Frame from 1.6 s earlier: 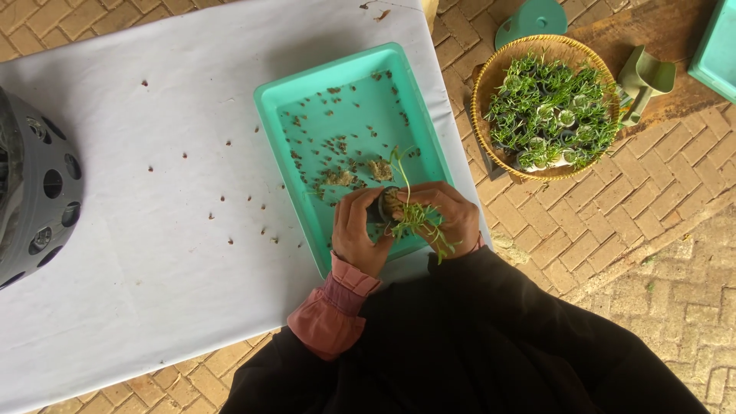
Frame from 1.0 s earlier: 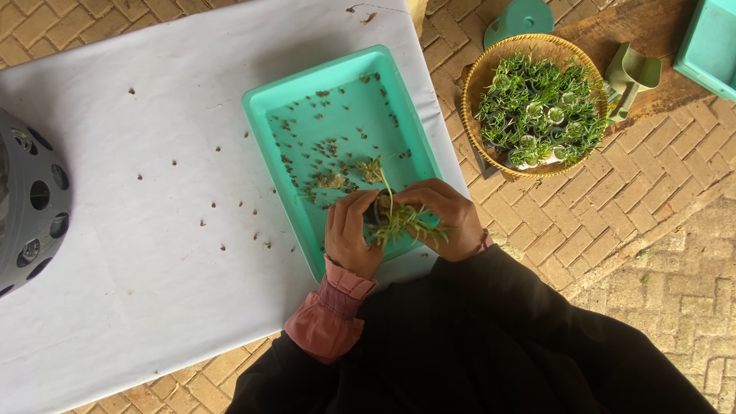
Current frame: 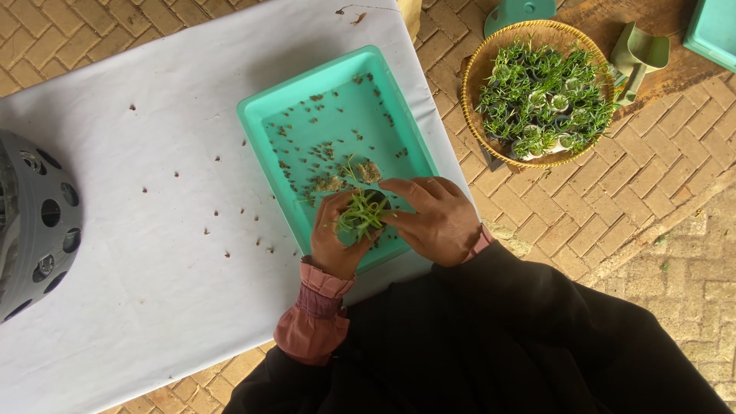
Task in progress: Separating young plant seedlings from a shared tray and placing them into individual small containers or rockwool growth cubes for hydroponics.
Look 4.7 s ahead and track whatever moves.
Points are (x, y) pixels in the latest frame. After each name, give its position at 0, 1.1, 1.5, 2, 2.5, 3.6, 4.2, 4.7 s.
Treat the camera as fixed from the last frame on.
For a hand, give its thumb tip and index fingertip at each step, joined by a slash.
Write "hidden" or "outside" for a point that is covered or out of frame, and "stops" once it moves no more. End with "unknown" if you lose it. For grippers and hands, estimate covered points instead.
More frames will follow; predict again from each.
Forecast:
small black net pot: (369, 210) (372, 227) (375, 220) (379, 228) (375, 214) (378, 226) (373, 231) (292, 245)
green seedling in rockwool cube: (363, 214) (379, 234) (378, 224) (380, 225) (375, 219) (377, 232) (378, 233) (290, 243)
left hand: (379, 229)/(358, 195) (373, 238)/(368, 201) (371, 230)/(368, 201) (378, 224)/(376, 205) (378, 239)/(359, 196) (378, 242)/(370, 207) (381, 250)/(366, 213) (310, 259)/(270, 235)
right hand: (397, 225)/(386, 219) (402, 225)/(388, 216) (391, 220)/(385, 209) (399, 224)/(403, 220) (419, 220)/(412, 208) (401, 233)/(395, 226) (400, 233)/(392, 230) (379, 227)/(368, 205)

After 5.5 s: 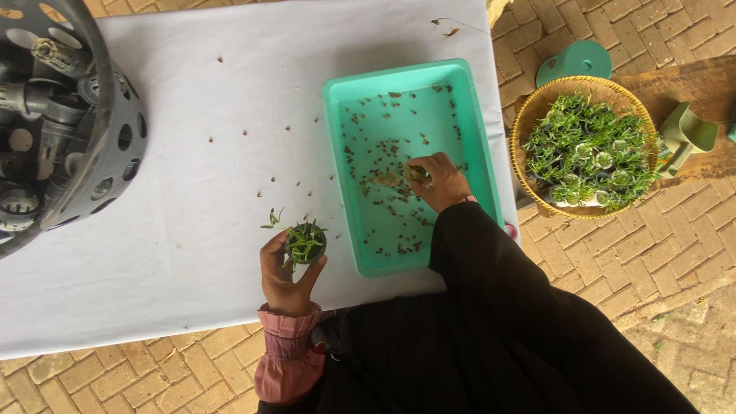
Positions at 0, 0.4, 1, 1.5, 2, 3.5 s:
small black net pot: (306, 244) (262, 246) (234, 246) (251, 214) (437, 218) hidden
green seedling in rockwool cube: (304, 241) (260, 243) (233, 244) (251, 210) (440, 212) hidden
left hand: (324, 261)/(289, 234) (281, 261)/(245, 238) (249, 258)/(215, 237) (266, 234)/(234, 197) (426, 230)/(424, 193) (580, 244)/(593, 226)
right hand: (414, 187)/(414, 165) (348, 186)/(339, 172) (304, 194)/(299, 192) (356, 192)/(354, 185) (427, 257)/(452, 192) (599, 218)/(624, 217)

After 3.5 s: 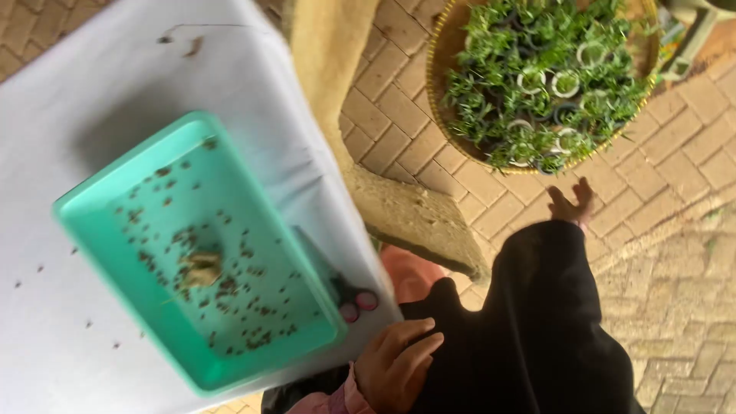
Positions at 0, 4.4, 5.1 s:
teal tray with seed debris: (201, 255) (220, 378) outside
tan rockwool scrap: (204, 268) (224, 374) (170, 406)
left hand: (424, 352)/(431, 336) outside outside
right hand: (548, 187)/(582, 177) (127, 286)/(119, 287) outside

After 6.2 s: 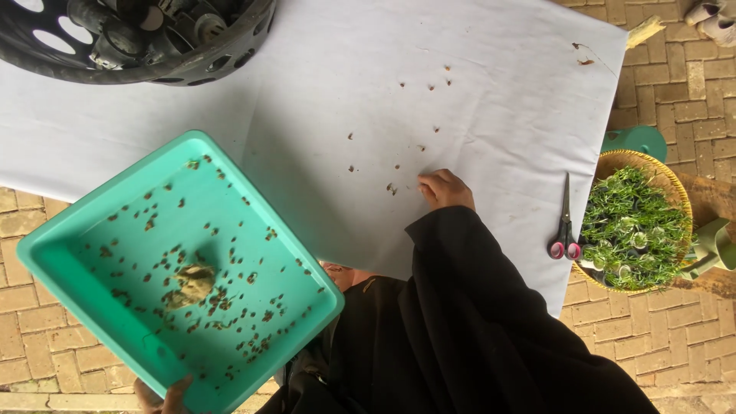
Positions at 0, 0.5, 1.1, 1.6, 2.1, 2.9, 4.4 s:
teal tray with seed debris: (182, 276) (231, 234) (272, 208) (251, 220) (229, 226) (220, 237) (230, 205)
tan rockwool scrap: (195, 281) (237, 230) (274, 206) (255, 216) (236, 224) (228, 234) (239, 209)
left hand: (190, 384)/(171, 371) (213, 326)/(196, 308) (249, 293)/(233, 276) (237, 308)/(217, 289) (224, 317)/(203, 301) (220, 327)/(200, 314) (205, 300)/(188, 276)
right hand: (424, 185)/(422, 179) (416, 148)/(416, 147) (352, 206)/(345, 202) (449, 97)/(438, 79) (432, 105)/(430, 105) (393, 88)/(393, 88) (399, 187)/(390, 172)

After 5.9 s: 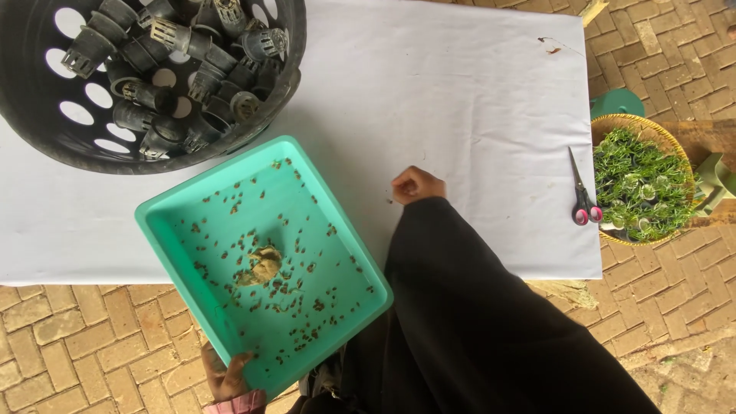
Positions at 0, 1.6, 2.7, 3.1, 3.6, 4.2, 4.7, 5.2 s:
teal tray with seed debris: (265, 265) (291, 249) (453, 165) (484, 147) (493, 153) stops
tan rockwool scrap: (266, 263) (288, 250) (446, 160) (478, 147) (494, 150) stops
left hand: (246, 356)/(228, 334) (250, 329)/(238, 304) (395, 221)/(387, 203) (423, 189)/(412, 186) (425, 198)/(414, 171) (437, 208)/(434, 185) (395, 202)/(389, 178) (455, 219)/(450, 201)
right hand: (392, 194)/(393, 190) (439, 192)/(438, 192) (555, 220)/(568, 198) (554, 228)/(576, 204) (551, 220)/(568, 194) (462, 276)/(457, 265) (499, 255)/(497, 239) (594, 274)/(596, 257)

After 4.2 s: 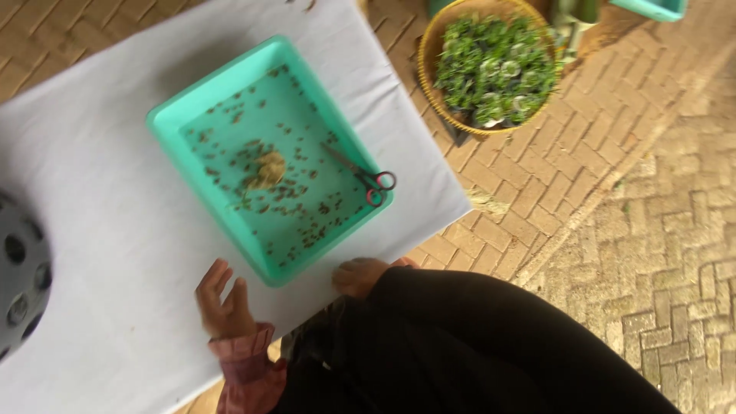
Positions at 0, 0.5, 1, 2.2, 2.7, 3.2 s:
left hand: (242, 282)/(224, 263) (230, 275)/(208, 259) (286, 262)/(271, 248) (487, 262)/(473, 261) unknown
right hand: (348, 287)/(337, 281) (324, 289)/(309, 280) (432, 238)/(419, 226) (600, 200)/(597, 195) (584, 164)/(586, 152) (555, 121)/(549, 112)

